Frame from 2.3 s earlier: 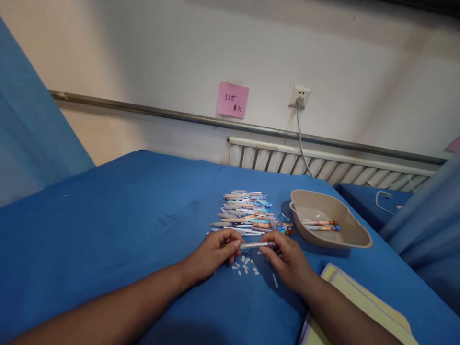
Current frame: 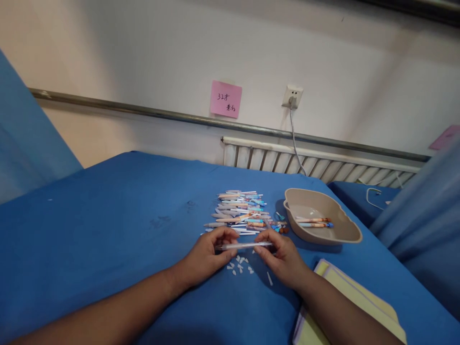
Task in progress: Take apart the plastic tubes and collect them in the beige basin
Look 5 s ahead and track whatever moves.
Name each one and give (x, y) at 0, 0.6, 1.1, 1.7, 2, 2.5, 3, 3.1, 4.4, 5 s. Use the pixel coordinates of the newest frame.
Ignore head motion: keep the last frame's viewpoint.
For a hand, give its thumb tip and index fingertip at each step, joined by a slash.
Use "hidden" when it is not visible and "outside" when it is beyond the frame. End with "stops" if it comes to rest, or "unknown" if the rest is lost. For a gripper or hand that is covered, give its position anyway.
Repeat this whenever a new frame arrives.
white translucent pen: (244, 245) (243, 244) (243, 243) (239, 246) (238, 247) (239, 247) (239, 247) (239, 247) (303, 204) (309, 227)
left hand: (239, 251)/(238, 241) (234, 249)/(237, 244) (234, 247)/(235, 238) (236, 249)/(233, 247) (237, 250)/(233, 248) (238, 250)/(234, 248) (237, 250)/(236, 244) (237, 250)/(236, 244) (234, 241)/(235, 239) (235, 243)/(234, 241)
right hand: (257, 248)/(257, 247) (257, 247)/(256, 246) (257, 248)/(255, 244) (255, 253)/(253, 258) (256, 251)/(255, 261) (256, 250)/(258, 268) (253, 256)/(256, 262) (253, 256)/(256, 263) (311, 211)/(308, 211) (318, 231)/(319, 230)

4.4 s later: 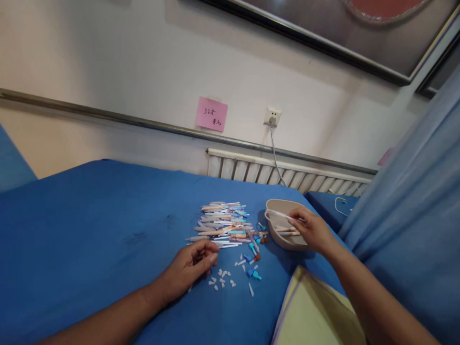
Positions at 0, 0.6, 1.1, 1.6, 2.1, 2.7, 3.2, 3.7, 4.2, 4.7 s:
white translucent pen: (282, 216) (289, 238) (295, 240) stops
left hand: (218, 256)/(219, 255) (219, 258)/(218, 257) (199, 233)/(200, 231) (202, 247)/(201, 250) (200, 255)/(202, 256) (201, 259)/(203, 259) (201, 257)/(204, 258) (202, 257)/(204, 257) (204, 258)/(205, 259) (209, 248)/(211, 252)
right hand: (290, 222)/(287, 222) (298, 241)/(298, 240) (240, 241)/(237, 246) (255, 249)/(257, 257) (264, 245)/(265, 249) (253, 252)/(255, 251) (247, 241)/(248, 229) (249, 234)/(254, 230) (241, 244)/(239, 246) (235, 256)/(230, 251)

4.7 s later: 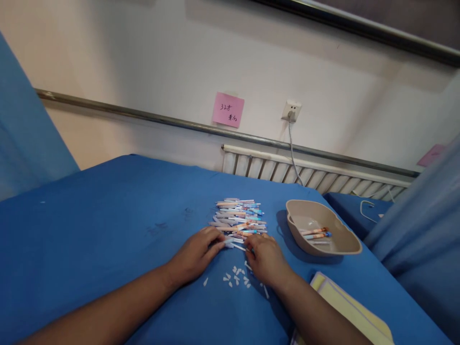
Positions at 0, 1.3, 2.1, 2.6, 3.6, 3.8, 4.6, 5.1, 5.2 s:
light blue pen barrel: (226, 244) (215, 237) (224, 246) (220, 247) (224, 262) (226, 261) (227, 265) stops
thin white pen refill: (240, 247) (250, 241) (253, 238) (245, 242) (238, 260) (241, 254) (262, 233) (271, 233) (273, 233)
left hand: (225, 242)/(226, 246) (221, 229)/(220, 234) (229, 248)/(227, 247) (227, 248)/(228, 247) (232, 265)/(233, 266) (231, 264)/(234, 266) (210, 217)/(213, 214) (212, 211)/(213, 208) (214, 218)/(214, 215)
right hand: (250, 252)/(245, 247) (263, 232)/(261, 237) (269, 229)/(265, 235) (261, 235)/(259, 239) (243, 258)/(244, 268) (245, 251)/(246, 262) (272, 226)/(267, 236) (268, 224)/(264, 233) (269, 225)/(264, 233)

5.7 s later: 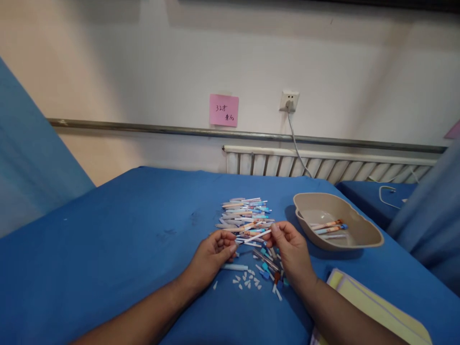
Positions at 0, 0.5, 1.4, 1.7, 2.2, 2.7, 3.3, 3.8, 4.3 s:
light blue pen barrel: (235, 267) (235, 267) (235, 267) (235, 267) (233, 269) (233, 252) (221, 231) (216, 244) (216, 246)
left hand: (239, 245)/(235, 240) (238, 249)/(234, 242) (238, 247)/(233, 242) (234, 241)/(231, 237) (233, 263)/(235, 263) (234, 255)/(235, 256) (225, 235)/(229, 236) (235, 248)/(233, 244) (233, 248)/(234, 247)
right hand: (273, 225)/(270, 234) (275, 226)/(271, 235) (262, 236)/(263, 241) (260, 237)/(261, 242) (268, 231)/(268, 236) (269, 231)/(268, 236) (269, 230)/(269, 235) (265, 237)/(265, 240) (264, 238)/(264, 242)

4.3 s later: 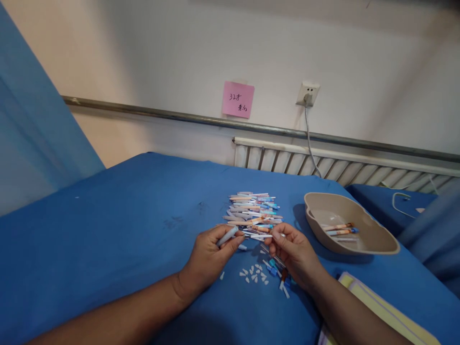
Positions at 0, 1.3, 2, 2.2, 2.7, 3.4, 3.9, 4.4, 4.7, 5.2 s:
light blue pen barrel: (228, 236) (231, 237) (237, 246) (239, 249) (249, 268) (239, 248) (234, 246) stops
thin white pen refill: (264, 236) (268, 232) (266, 238) (263, 243) (262, 262) (245, 223) (241, 219) (245, 224) stops
left hand: (242, 239)/(243, 238) (240, 240)/(243, 245) (243, 251)/(244, 253) (246, 254)/(249, 256) (261, 271)/(259, 285) (246, 233)/(254, 238) (241, 229)/(250, 233) (245, 237)/(250, 239) (245, 236)/(249, 239) (244, 233)/(249, 234)
right hand: (275, 232)/(274, 237) (278, 230)/(277, 233) (274, 234)/(274, 239) (270, 239)/(266, 241) (255, 273)/(250, 239) (291, 216)/(289, 225) (277, 257)/(274, 258) (270, 260)/(267, 257) (278, 236)/(281, 243) (287, 226)/(289, 232)

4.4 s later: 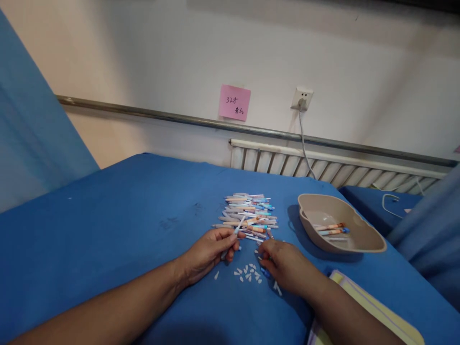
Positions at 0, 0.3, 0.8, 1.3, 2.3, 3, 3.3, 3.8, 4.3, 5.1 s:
light blue pen barrel: (230, 243) (230, 242) (229, 244) (213, 227) (215, 226) (215, 227) (215, 226) (216, 229) (226, 228) (232, 246)
thin white pen refill: (240, 224) (240, 224) (240, 221) (223, 205) (224, 207) (226, 208) (225, 207) (226, 209) (234, 220) (247, 241)
orange patterned pen tube: hidden hidden hidden (256, 229) (256, 229) (256, 229) (256, 229) (256, 230) (262, 230) (261, 237)
left hand: (239, 237)/(244, 239) (240, 236)/(244, 239) (239, 234)/(244, 235) (222, 216)/(229, 217) (222, 216)/(229, 218) (224, 216)/(231, 218) (224, 216)/(230, 218) (226, 217)/(232, 220) (233, 229)/(237, 232) (243, 249)/(250, 253)
right hand: (264, 259)/(261, 257) (272, 237)/(275, 243) (281, 227)/(283, 233) (270, 235)/(272, 239) (271, 257)/(269, 255) (276, 240)/(270, 235) (277, 233)/(273, 225) (261, 237)/(257, 231) (266, 233)/(264, 234) (267, 237)/(264, 237)

